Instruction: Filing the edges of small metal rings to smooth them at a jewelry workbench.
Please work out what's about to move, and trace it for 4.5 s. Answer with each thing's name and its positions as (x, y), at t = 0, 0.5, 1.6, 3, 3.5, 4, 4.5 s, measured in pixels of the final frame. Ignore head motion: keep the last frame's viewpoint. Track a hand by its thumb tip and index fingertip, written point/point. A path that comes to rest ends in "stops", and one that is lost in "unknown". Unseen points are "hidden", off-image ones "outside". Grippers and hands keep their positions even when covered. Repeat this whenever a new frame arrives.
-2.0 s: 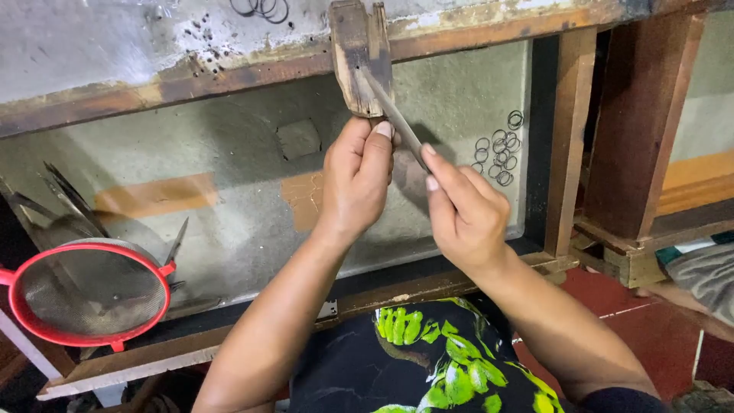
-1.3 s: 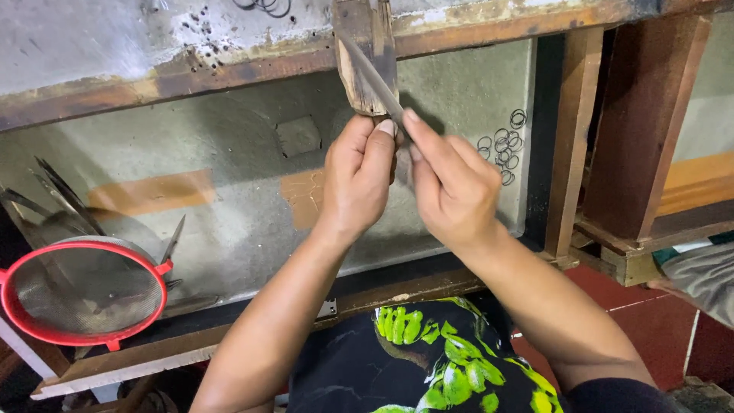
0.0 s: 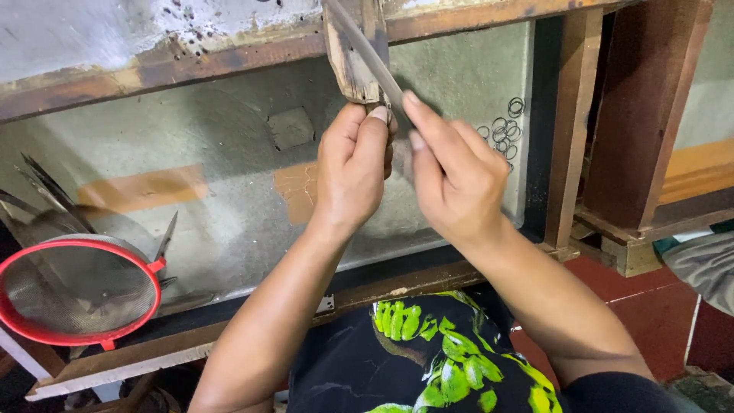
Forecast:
long metal hand file: (370, 57) (367, 57) (374, 60) (382, 85) (414, 120) (421, 138) (398, 110)
left hand: (378, 110)/(393, 133) (376, 112)/(391, 134) (378, 112)/(376, 140) (380, 113)/(393, 133) stops
right hand: (418, 131)/(400, 96) (412, 126)/(394, 94) (418, 124)/(408, 93) (433, 153)/(415, 126) (449, 178)/(434, 147) (453, 191)/(439, 165) (431, 167)/(419, 140)

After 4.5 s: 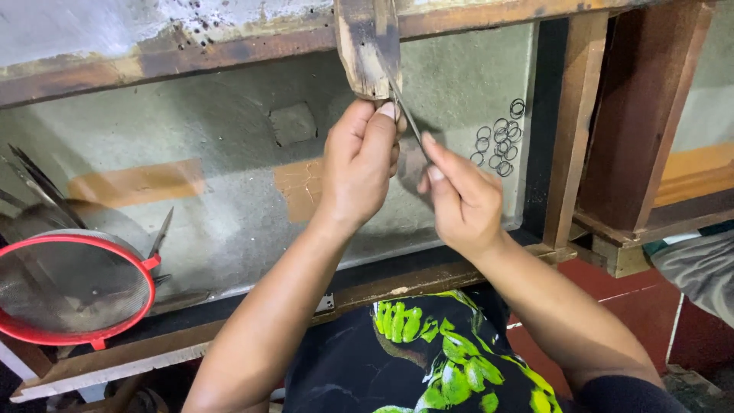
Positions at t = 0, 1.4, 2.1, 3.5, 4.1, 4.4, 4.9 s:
long metal hand file: (404, 108) (381, 61) (387, 67) (406, 113) (455, 78) (467, 142) (465, 157)
small dark metal ring: (393, 106) (393, 104) (394, 105) (396, 105) (419, 149) (437, 198) (442, 218)
left hand: (387, 109)/(404, 130) (391, 106)/(404, 135) (386, 109)/(400, 133) (386, 108)/(400, 132) (412, 148)/(422, 163) (434, 197)/(447, 202) (436, 213)/(448, 218)
right hand: (435, 166)/(424, 139) (418, 133)/(403, 103) (427, 136)/(411, 104) (439, 175)/(426, 146) (457, 162)/(448, 125) (458, 213)/(453, 184) (458, 227)/(456, 206)

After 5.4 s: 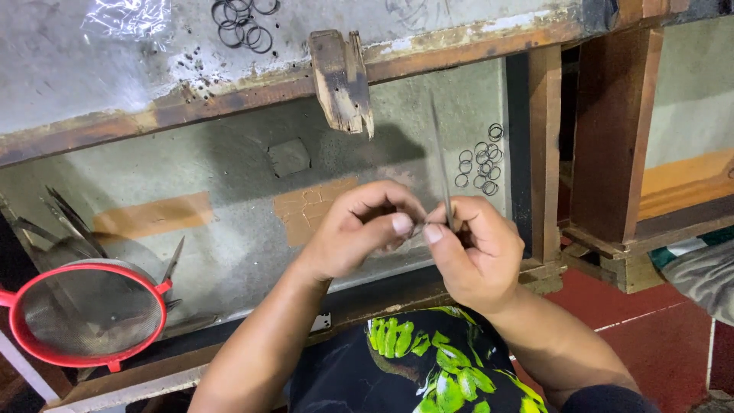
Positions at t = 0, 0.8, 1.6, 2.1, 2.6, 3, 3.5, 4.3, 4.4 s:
long metal hand file: (442, 166) (412, 147) (385, 99) (372, 115) (362, 111) (355, 114) (354, 111) (371, 112) (363, 111)
small dark metal ring: (419, 226) (406, 205) (366, 151) (372, 149) (370, 145) (369, 146) (373, 148) stops
left hand: (406, 224)/(420, 217) (399, 206)/(393, 187) (355, 150)/(356, 142) (362, 146)/(362, 142) (362, 144)/(358, 143) (362, 146)/(354, 146) (366, 151)/(361, 150) (366, 143)/(370, 148) (365, 143)/(369, 148)
right hand: (431, 222)/(432, 218) (412, 200)/(399, 186) (411, 156)/(391, 148) (403, 150)/(387, 148) (396, 145)/(383, 150) (392, 142)/(383, 146) (396, 144)/(385, 145) (402, 141)/(393, 145) (398, 139)/(392, 142)

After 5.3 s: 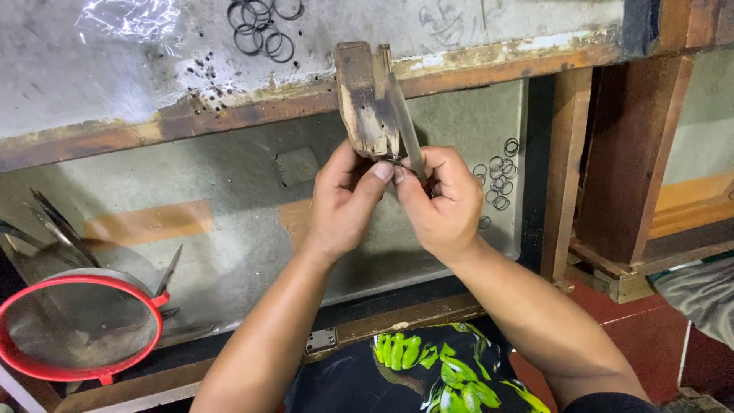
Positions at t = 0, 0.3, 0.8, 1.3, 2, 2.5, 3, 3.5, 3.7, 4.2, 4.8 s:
long metal hand file: (407, 128) (404, 121) (381, 127) (377, 124) (379, 125) (381, 132) (388, 129) (380, 122) (377, 120) (380, 127) (400, 133)
left hand: (387, 161)/(388, 157) (384, 156)/(388, 163) (381, 154)/(385, 171) (381, 158)/(383, 174) (378, 161)/(375, 176) stops
right hand: (401, 168)/(405, 165) (411, 173)/(407, 165) (420, 163)/(407, 163) (416, 163)/(404, 162) (418, 163)/(407, 163) (419, 168)/(409, 166) (424, 170)/(411, 169) (420, 167)/(410, 167) (417, 162)/(408, 162) (419, 167)/(408, 164) (431, 178)/(419, 179)

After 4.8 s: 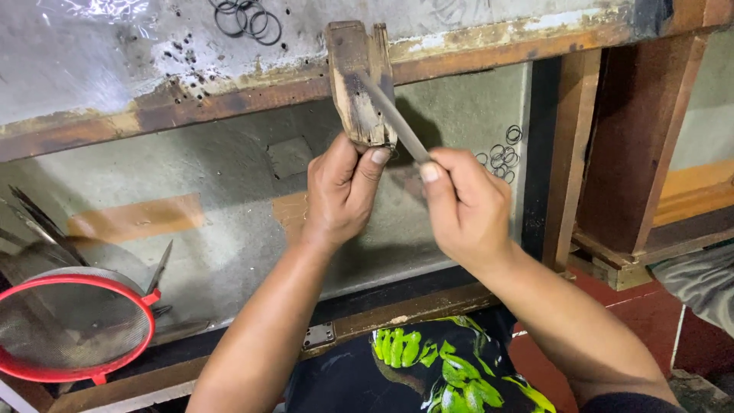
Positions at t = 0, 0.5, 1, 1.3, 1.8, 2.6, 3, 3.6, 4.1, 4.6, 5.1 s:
long metal hand file: (397, 122) (375, 110) (390, 132) (420, 148) (382, 122) (380, 110) (375, 116) (386, 123) (397, 136) (383, 122) (395, 138)
right hand: (430, 168)/(418, 170) (417, 155)/(405, 157) (428, 175)/(418, 174) (449, 190)/(438, 190) (423, 163)/(412, 165) (421, 152)/(409, 159) (417, 158)/(406, 160) (428, 164)/(416, 163) (432, 178)/(423, 175) (423, 163)/(413, 163) (428, 177)/(419, 174)

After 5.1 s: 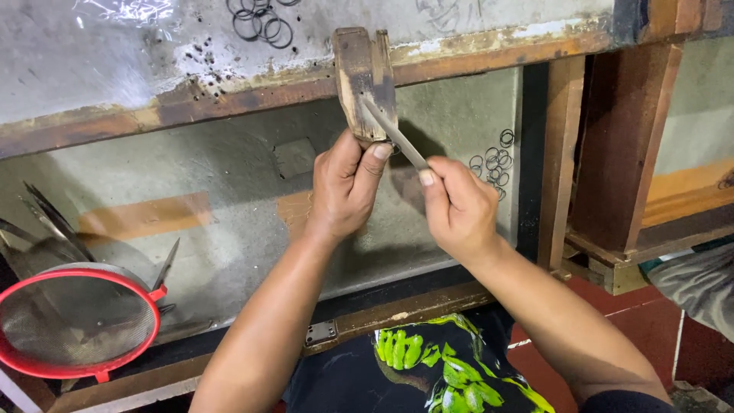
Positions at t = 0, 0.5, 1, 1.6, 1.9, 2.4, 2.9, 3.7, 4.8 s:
long metal hand file: (397, 137) (389, 120) (398, 135) (406, 140) (393, 125) (394, 135) (427, 120) (472, 192) (430, 107)
small dark metal ring: (390, 146) (392, 145) (393, 145) (391, 146) (392, 146) (391, 146) (385, 160) (442, 230) (413, 174)
left hand: (382, 143)/(378, 163) (382, 143)/(380, 161) (383, 143)/(381, 161) (383, 142)/(384, 166) (380, 140)/(381, 165) (383, 139)/(382, 165) (374, 162)/(391, 171) (435, 240)/(441, 231) (410, 185)/(406, 172)
right hand: (429, 173)/(420, 171) (427, 159)/(418, 159) (431, 173)/(423, 169) (437, 185)/(425, 153) (416, 166)/(407, 128) (423, 184)/(412, 153) (423, 180)/(417, 152) (454, 210)/(442, 206) (428, 168)/(412, 175)

